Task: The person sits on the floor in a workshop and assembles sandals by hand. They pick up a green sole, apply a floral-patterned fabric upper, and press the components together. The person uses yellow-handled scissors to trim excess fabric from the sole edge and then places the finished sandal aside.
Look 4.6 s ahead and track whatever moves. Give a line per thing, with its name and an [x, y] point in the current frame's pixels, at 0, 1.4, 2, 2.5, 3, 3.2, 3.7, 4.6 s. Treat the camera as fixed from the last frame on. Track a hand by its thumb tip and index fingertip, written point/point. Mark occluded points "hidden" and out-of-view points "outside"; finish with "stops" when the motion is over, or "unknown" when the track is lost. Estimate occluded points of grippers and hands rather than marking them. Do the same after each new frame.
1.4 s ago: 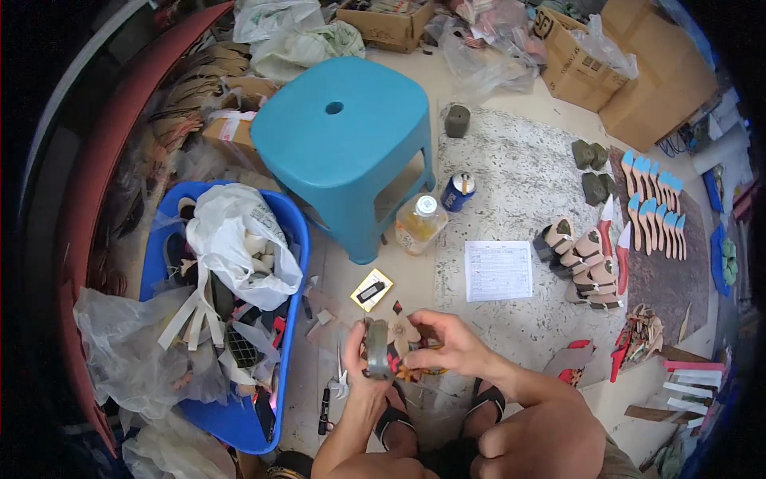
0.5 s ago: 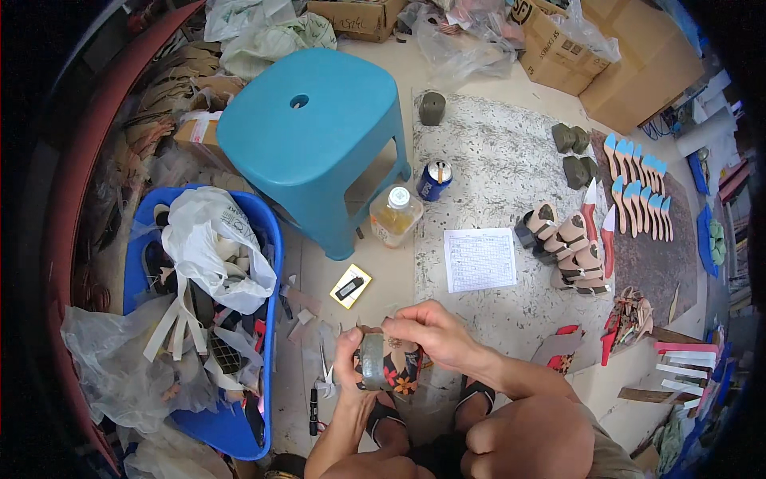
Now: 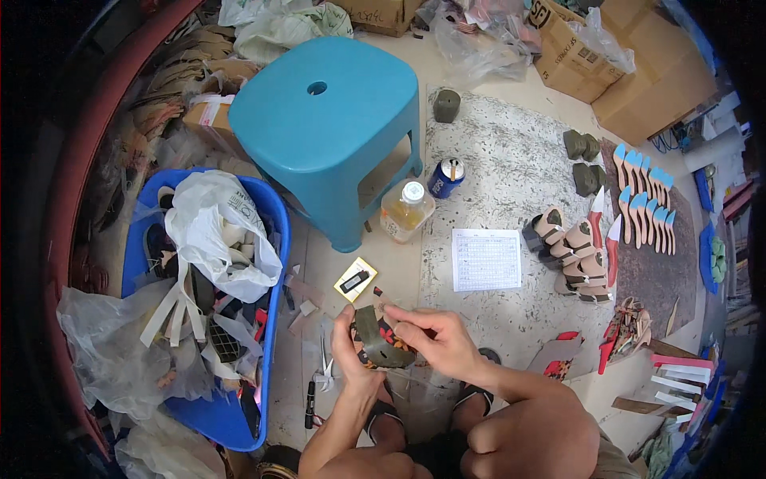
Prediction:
green sandal heel wrapped in floral fabric: [379, 339] [382, 341] [379, 339] [361, 330] [350, 329] [351, 331] [365, 334] [364, 332]
left hand: [343, 311]/[368, 309] [346, 308]/[371, 307] [343, 309]/[367, 304] [330, 313]/[354, 300] [325, 314]/[348, 298] [325, 312]/[349, 298] [332, 314]/[357, 302] [333, 318]/[359, 302]
right hand: [399, 325]/[389, 303] [399, 337]/[385, 313] [400, 337]/[389, 314] [389, 331]/[375, 305] [380, 334]/[367, 299] [382, 345]/[364, 305] [387, 365]/[374, 316] [388, 360]/[378, 313]

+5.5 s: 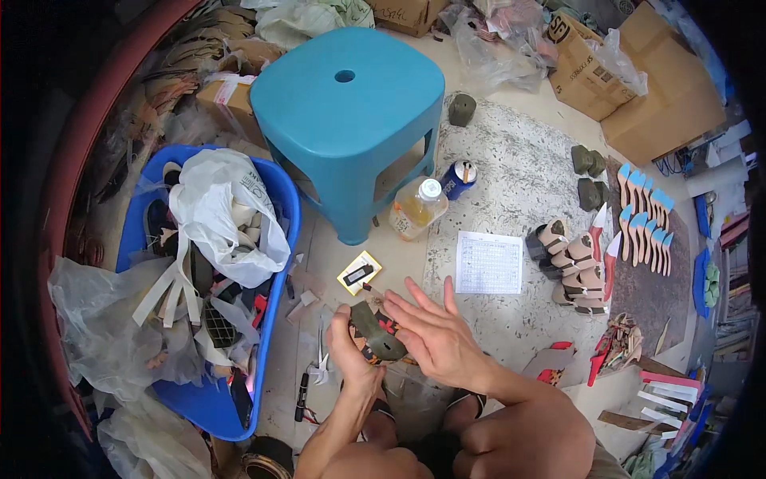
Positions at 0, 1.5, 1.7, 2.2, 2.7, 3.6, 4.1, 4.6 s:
green sandal heel wrapped in floral fabric: [377, 332] [393, 368] [400, 346] [366, 325] [374, 342] [362, 344] [378, 338] [379, 334]
left hand: [341, 308]/[358, 310] [357, 331]/[390, 333] [351, 292]/[387, 290] [328, 291]/[359, 293] [321, 304]/[358, 295] [322, 312]/[357, 303] [324, 301]/[366, 291] [332, 301]/[368, 294]
right hand: [402, 336]/[388, 305] [406, 345]/[406, 358] [419, 370]/[422, 366] [440, 340]/[443, 315] [412, 334]/[394, 350] [401, 354]/[399, 366] [415, 316]/[392, 300] [405, 337]/[387, 309]

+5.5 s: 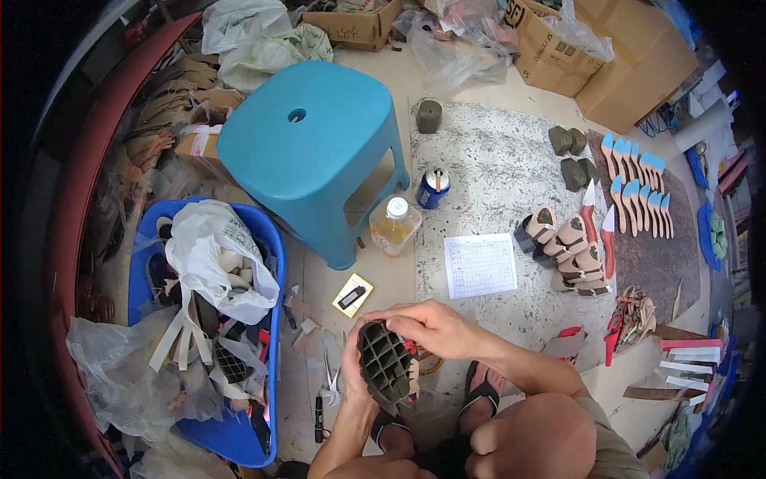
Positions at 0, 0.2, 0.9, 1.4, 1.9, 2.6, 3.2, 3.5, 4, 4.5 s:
green sandal heel wrapped in floral fabric: [387, 363] [385, 362] [372, 353] [388, 369] [396, 367] [405, 368] [391, 359] [393, 358] [389, 364] [399, 370]
left hand: [353, 324]/[381, 316] [350, 327]/[379, 321] [327, 331]/[359, 320] [353, 323]/[388, 317] [364, 322]/[392, 325] [366, 327]/[387, 332] [333, 336]/[364, 332] [327, 340]/[359, 331] [337, 330]/[369, 333] [364, 328]/[403, 332]
right hand: [389, 323]/[369, 318] [391, 329]/[369, 319] [393, 348]/[372, 321] [404, 350]/[405, 340] [419, 328]/[416, 304] [404, 332]/[388, 327] [411, 332]/[385, 325] [406, 342]/[385, 330] [405, 337]/[394, 323] [401, 324]/[400, 322]

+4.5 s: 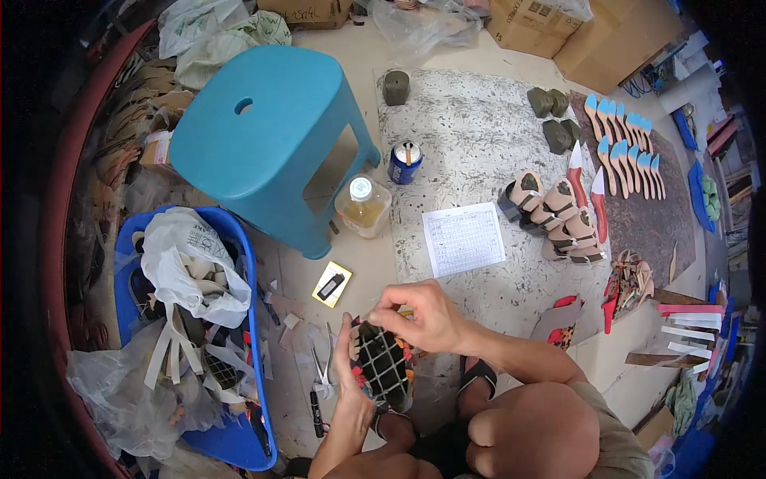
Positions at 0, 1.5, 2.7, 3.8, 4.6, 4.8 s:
green sandal heel wrapped in floral fabric: [382, 363] [367, 356] [356, 352] [385, 334] [402, 351] [389, 351]
left hand: [342, 321]/[384, 321] [292, 345]/[340, 345] [282, 354]/[324, 347] [351, 367]/[357, 338] [370, 324]/[373, 299] [358, 321]/[368, 308]
right hand: [377, 315]/[377, 313] [394, 321]/[369, 325] [400, 320]/[367, 316] [406, 293]/[386, 291] [390, 314]/[371, 301] [391, 320]/[368, 306]

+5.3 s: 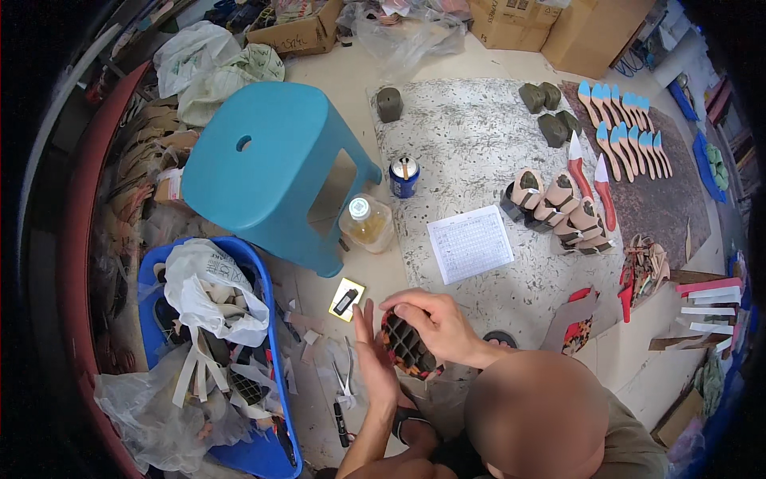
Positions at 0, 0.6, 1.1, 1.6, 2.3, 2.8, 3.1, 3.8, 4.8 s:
green sandal heel wrapped in floral fabric: [409, 345] [407, 361] [400, 367] [403, 363] [407, 363] [400, 360] [407, 354] [391, 338] [388, 355]
left hand: [363, 333]/[366, 305] [350, 337]/[383, 330] [351, 335]/[381, 331] [353, 332]/[386, 329] [352, 333]/[387, 333] [350, 333]/[383, 328] [358, 331]/[388, 315] [414, 351]/[380, 330] [344, 348]/[379, 343]
right hand: [401, 314]/[388, 310] [383, 338]/[373, 335] [385, 335]/[370, 332] [380, 331]/[369, 331] [382, 343]/[373, 338] [384, 327]/[365, 331] [391, 319]/[375, 320] [397, 314]/[386, 323] [400, 358]/[393, 324]

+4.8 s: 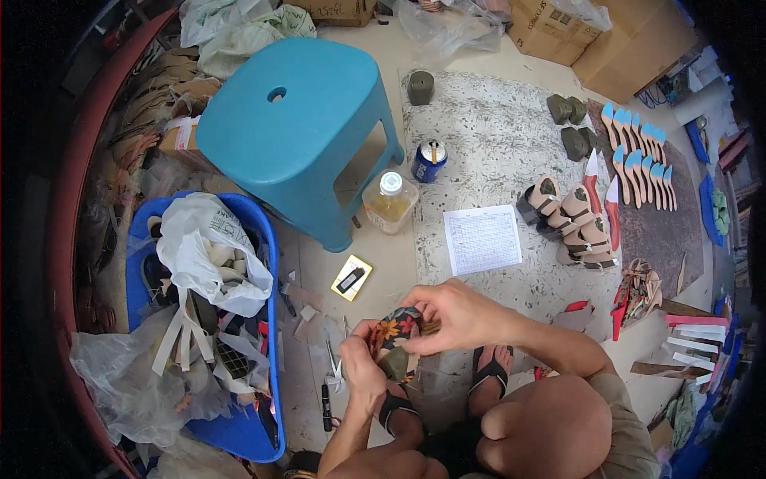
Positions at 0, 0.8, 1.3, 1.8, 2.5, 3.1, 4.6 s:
green sandal heel wrapped in floral fabric: [395, 341] [390, 340] [392, 335] [389, 335] [387, 338] [389, 336] [400, 312]
left hand: [350, 330]/[383, 329] [356, 372]/[373, 324] [343, 308]/[359, 316] [342, 314]/[372, 318] [360, 325]/[373, 333] [312, 329]/[342, 286] [361, 304]/[378, 285]
right hand: [411, 345]/[405, 310] [402, 355]/[393, 322] [399, 364]/[392, 329] [390, 333]/[393, 326] [393, 329]/[390, 331] [407, 321]/[395, 322] [433, 310]/[418, 281]

